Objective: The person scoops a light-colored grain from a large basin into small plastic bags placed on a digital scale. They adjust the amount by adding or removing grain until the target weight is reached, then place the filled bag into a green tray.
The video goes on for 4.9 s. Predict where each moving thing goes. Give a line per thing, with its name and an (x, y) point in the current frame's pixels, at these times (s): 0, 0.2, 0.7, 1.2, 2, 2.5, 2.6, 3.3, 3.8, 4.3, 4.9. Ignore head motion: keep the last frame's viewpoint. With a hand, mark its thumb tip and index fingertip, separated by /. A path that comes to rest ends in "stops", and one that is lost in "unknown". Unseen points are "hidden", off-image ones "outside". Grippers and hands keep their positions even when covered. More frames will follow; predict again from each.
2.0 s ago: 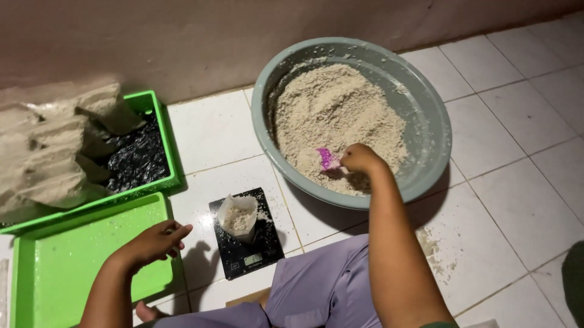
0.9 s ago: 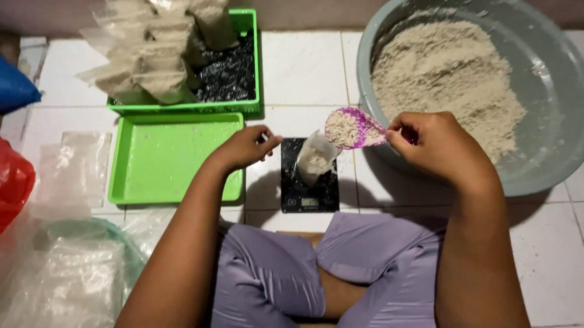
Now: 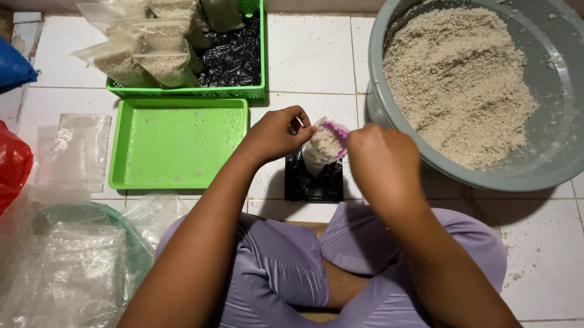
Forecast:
pink plastic scoop: (332, 139) (336, 133) (357, 123) (385, 112) (452, 104) (420, 125) (425, 127) (465, 104) (376, 119) (332, 131) (364, 121)
left hand: (312, 133)/(307, 130) (312, 134)/(304, 130) (285, 113)/(274, 125) (283, 113)/(273, 124) (285, 119)/(278, 125) (279, 115)/(277, 123) (280, 114)/(278, 122) (281, 117)/(279, 122) (309, 133)/(299, 132) (309, 138)/(304, 136) (280, 113)/(276, 122)
right hand: (361, 146)/(362, 157) (367, 148)/(368, 156) (396, 136)/(393, 137) (425, 123)/(423, 131) (479, 117)/(480, 116) (441, 135)/(434, 138) (445, 136)/(446, 141) (494, 120)/(486, 120) (418, 131)/(410, 129) (357, 145)/(353, 153) (404, 139)/(399, 134)

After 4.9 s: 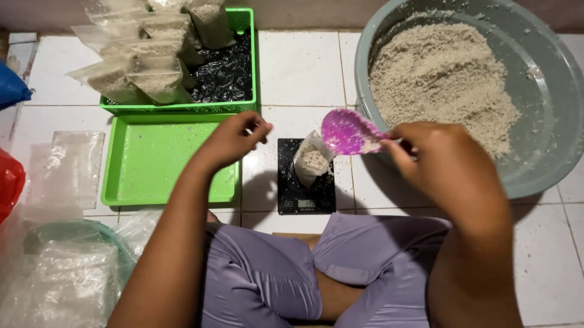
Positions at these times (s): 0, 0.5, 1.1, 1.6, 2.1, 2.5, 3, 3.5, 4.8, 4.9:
pink plastic scoop: (351, 133) (368, 128) (374, 124) (432, 123) (400, 129) (425, 117) (416, 111) (334, 145) (321, 150) (319, 150)
left hand: (271, 126)/(268, 135) (264, 125)/(261, 133) (266, 126)/(261, 135) (270, 131)/(267, 136) (266, 129)/(264, 139) (267, 130)/(264, 141) (291, 147)/(279, 144) (300, 152)/(294, 149) stops
right hand: (391, 150)/(386, 145) (410, 145)/(415, 152) (414, 141)/(416, 143) (451, 136)/(452, 138) (425, 135)/(421, 141) (447, 125)/(442, 132) (457, 123)/(454, 136) (366, 151)/(367, 158) (358, 157)/(354, 167) (353, 156)/(349, 167)

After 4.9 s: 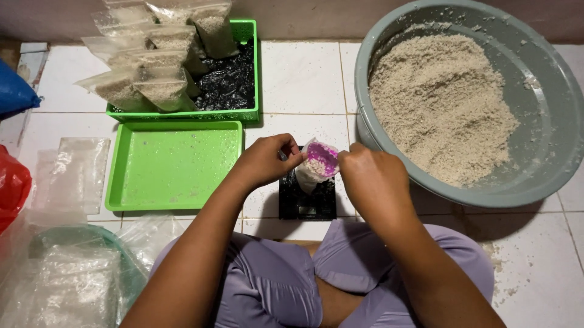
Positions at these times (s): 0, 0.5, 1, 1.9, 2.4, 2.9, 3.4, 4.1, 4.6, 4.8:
pink plastic scoop: (322, 159) (345, 148) (332, 150) (456, 128) (420, 143) (431, 135) (429, 122) (356, 140) (349, 144) (340, 151)
left hand: (302, 159)/(295, 159) (259, 132)/(259, 135) (264, 131)/(261, 138) (263, 133)/(261, 139) (267, 136)/(266, 146) (264, 136)/(263, 144) (265, 137)/(264, 138) (271, 135)/(269, 142) (276, 140)/(274, 146) (307, 152)/(293, 155)
right hand: (356, 166)/(351, 175) (379, 158)/(383, 168) (371, 153)/(375, 167) (494, 146)/(485, 153) (431, 158)/(429, 148) (459, 142)/(449, 143) (467, 136)/(457, 137) (396, 147)/(389, 150) (383, 151)/(382, 149) (374, 158)/(372, 154)

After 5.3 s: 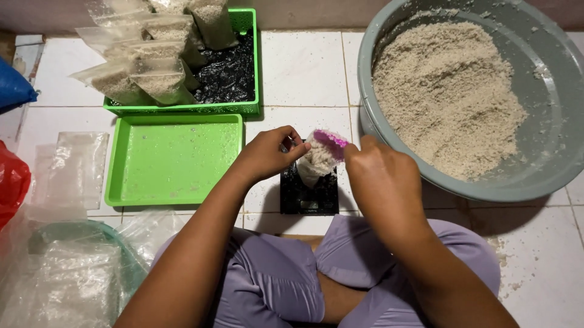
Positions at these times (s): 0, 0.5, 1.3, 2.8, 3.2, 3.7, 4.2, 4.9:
pink plastic scoop: (330, 143) (323, 152) (343, 143) (449, 118) (424, 119) (451, 112) (430, 108) (356, 139)
left hand: (306, 148)/(298, 149) (308, 148)/(299, 149) (265, 120)/(263, 128) (270, 126)/(268, 134) (275, 128)/(274, 134) (273, 126)/(272, 132) (277, 131)/(274, 133) (286, 127)/(283, 132)
right hand: (360, 159)/(358, 166) (359, 162)/(355, 172) (379, 152)/(381, 154) (497, 132)/(485, 138) (434, 141)/(434, 133) (478, 131)/(469, 128) (473, 125)/(462, 123) (392, 153)/(390, 147)

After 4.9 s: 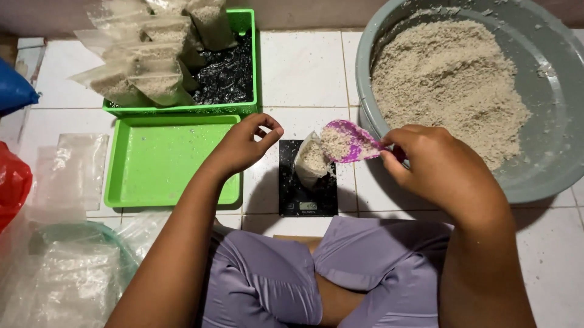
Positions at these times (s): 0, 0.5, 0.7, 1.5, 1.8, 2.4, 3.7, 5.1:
pink plastic scoop: (350, 142) (336, 148) (334, 146) (348, 139) (339, 144) (319, 153) (349, 138) (494, 96)
left hand: (281, 130)/(278, 135) (294, 158)/(318, 140) (298, 163)/(318, 149) (280, 125)/(283, 122) (299, 135)/(290, 145) (301, 149)/(296, 157) (267, 126)/(275, 113) (280, 134)/(280, 124)
right hand: (387, 157)/(386, 150) (368, 162)/(374, 166) (376, 165)/(377, 179) (385, 158)/(389, 157) (372, 157)/(375, 165) (351, 171)/(349, 179) (391, 149)/(386, 147) (498, 124)/(497, 112)

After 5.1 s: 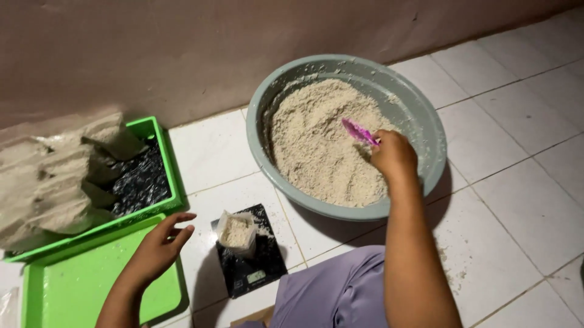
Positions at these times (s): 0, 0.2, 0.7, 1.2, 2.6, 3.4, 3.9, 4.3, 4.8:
pink plastic scoop: (360, 133) (329, 135) (243, 217) (235, 229) (250, 209) (253, 203) (251, 202) (252, 202) (245, 205)
left hand: (194, 227)/(195, 216) (199, 225)/(202, 220) (223, 235)/(219, 237) (222, 235)/(218, 241) (194, 240)/(204, 207) (207, 245)/(217, 207) (211, 227)/(206, 228) (204, 222)/(206, 218) (190, 229)/(204, 225)
right hand: (373, 152)/(369, 144) (355, 148)/(351, 144) (269, 223)/(274, 225) (266, 229)/(268, 238) (284, 204)/(284, 203) (286, 199)/(287, 197) (286, 198)/(286, 197) (286, 198)/(289, 197) (279, 201)/(281, 199)

